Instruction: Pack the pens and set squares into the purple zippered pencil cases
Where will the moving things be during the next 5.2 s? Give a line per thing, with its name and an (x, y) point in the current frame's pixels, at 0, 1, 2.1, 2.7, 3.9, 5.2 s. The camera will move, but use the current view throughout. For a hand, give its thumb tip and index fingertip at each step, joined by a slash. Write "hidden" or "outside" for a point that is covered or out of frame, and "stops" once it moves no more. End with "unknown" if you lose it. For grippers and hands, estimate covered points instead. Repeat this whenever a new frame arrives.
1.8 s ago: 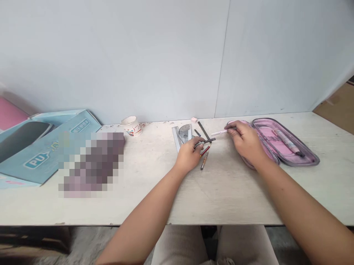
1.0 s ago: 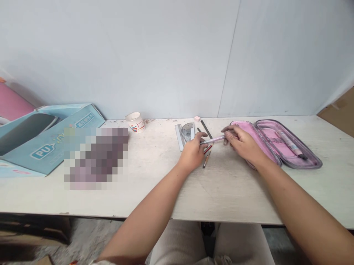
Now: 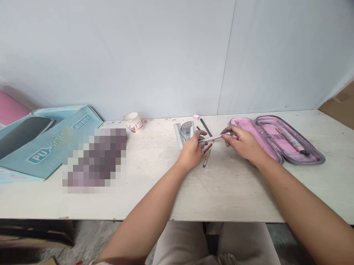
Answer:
pink and white pen: (215, 137) (215, 132) (226, 140) (284, 114) (286, 142) (286, 142)
left hand: (203, 144)/(207, 136) (207, 137)/(207, 128) (225, 152)/(221, 159) (281, 125)/(280, 127) (192, 139)/(194, 135) (291, 163)/(287, 150)
right hand: (224, 135)/(223, 137) (229, 128)/(230, 143) (230, 130)/(224, 131) (287, 115)/(272, 119) (207, 131)/(208, 129) (289, 147)/(290, 147)

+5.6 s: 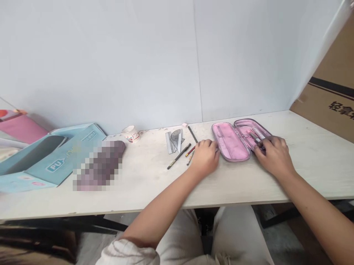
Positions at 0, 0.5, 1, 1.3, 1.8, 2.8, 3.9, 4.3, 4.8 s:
short white patterned pencil: (190, 158) (196, 148) (185, 148) (197, 144) (205, 135) (197, 143) (195, 147) (191, 146) (188, 143)
small pink pencil sharpener: (185, 124) (185, 124) (185, 124) (185, 124) (186, 129) (190, 143) (189, 148) (182, 146) (179, 145)
left hand: (219, 151)/(217, 148) (191, 156)/(192, 158) (179, 148)/(181, 150) (176, 141)/(178, 147) (184, 125)/(186, 125) (193, 146)/(193, 144) (190, 151)/(190, 150) (185, 148)/(184, 147) (181, 144)/(181, 145)
right hand: (257, 147)/(259, 145) (206, 149)/(207, 148) (186, 149)/(186, 150) (200, 145)/(201, 145) (208, 136)/(209, 136) (202, 145)/(198, 144) (194, 147)/(197, 153) (191, 147)/(197, 154) (191, 147)/(192, 148)

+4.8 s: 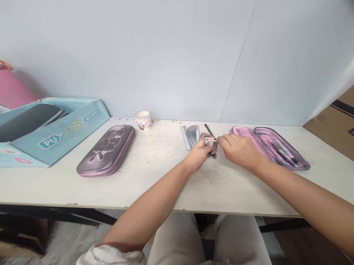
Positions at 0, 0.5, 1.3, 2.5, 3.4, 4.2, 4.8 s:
short white patterned pencil: (216, 140) (214, 139) (219, 141) (252, 137) hidden hidden hidden
small pink pencil sharpener: (209, 140) (208, 138) (205, 134) (242, 137) (139, 133) (125, 127) (114, 123)
left hand: (216, 139)/(213, 140) (215, 141)/(212, 140) (209, 136)/(207, 136) (241, 143)/(240, 140) (150, 139)/(150, 137) (135, 131)/(139, 129) (129, 131)/(138, 127)
right hand: (222, 144)/(219, 146) (220, 144)/(217, 144) (224, 142)/(222, 143) (249, 137)/(246, 136) (176, 128)/(176, 128) (150, 135)/(150, 136) (155, 131)/(156, 129)

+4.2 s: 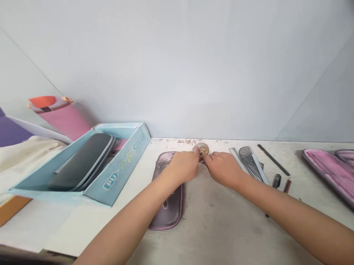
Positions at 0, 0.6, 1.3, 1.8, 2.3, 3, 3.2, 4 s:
small pink pencil sharpener: (207, 166) (197, 161) (265, 154) outside (349, 146) outside stops
left hand: (195, 158)/(196, 154) (199, 165)/(203, 157) (267, 159)/(262, 152) outside outside/(349, 153) (287, 185)/(281, 179) (303, 193)/(293, 188) outside
right hand: (210, 162)/(206, 162) (212, 155)/(210, 151) (280, 154)/(267, 148) outside (352, 147)/(344, 143) (294, 183)/(288, 183) (307, 187)/(300, 187) outside

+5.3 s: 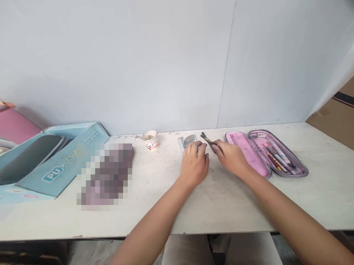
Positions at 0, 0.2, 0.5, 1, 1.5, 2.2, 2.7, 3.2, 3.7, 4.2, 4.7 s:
black pen with green-marked barrel: (211, 143) (212, 154) (212, 156) (214, 153) (211, 151) (228, 149) (269, 148) (276, 156) stops
slim plain black pen: (207, 141) (207, 141) (207, 141) (207, 141) (207, 141) (207, 141) (207, 141) (207, 141) (219, 137) (282, 149) (274, 145)
left hand: (209, 156)/(210, 148) (206, 160)/(209, 159) (210, 158)/(203, 160) (213, 162)/(211, 155) (202, 155)/(204, 155) (220, 150)/(223, 146) (259, 162)/(259, 155) (206, 159)/(205, 150) (221, 154)/(223, 147) (293, 171)/(284, 157) (273, 163)/(269, 153)
right hand: (214, 147)/(212, 148) (217, 157)/(213, 158) (219, 154)/(214, 155) (217, 155)/(215, 154) (222, 151)/(216, 150) (239, 154)/(234, 149) (280, 155)/(276, 155) (211, 149)/(214, 147) (226, 146)/(228, 144) (292, 159)/(295, 159) (279, 157)/(276, 153)

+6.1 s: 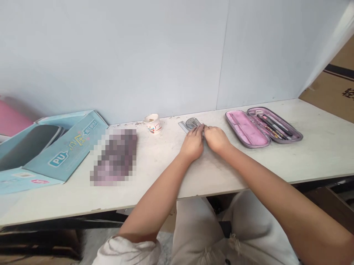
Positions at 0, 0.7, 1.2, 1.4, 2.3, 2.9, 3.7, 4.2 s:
long clear gray set square: (202, 130) (244, 121) (242, 122) (239, 125) stops
clear gray protractor: (192, 123) (192, 123) (192, 123) (192, 123) (192, 128) (231, 120) (247, 127) (246, 130)
left hand: (201, 137)/(204, 125) (247, 132)/(247, 123) (242, 131)/(242, 129) (215, 132)/(213, 127) (195, 136)/(189, 130) (238, 150)/(232, 126) (256, 154)/(251, 135) (192, 123)/(191, 122)
right hand: (209, 132)/(205, 128) (252, 124)/(247, 118) (248, 130)/(244, 130) (247, 129)/(243, 130) (193, 125)/(191, 120) (234, 121)/(230, 114) (249, 128)/(244, 124) (210, 135)/(208, 131)

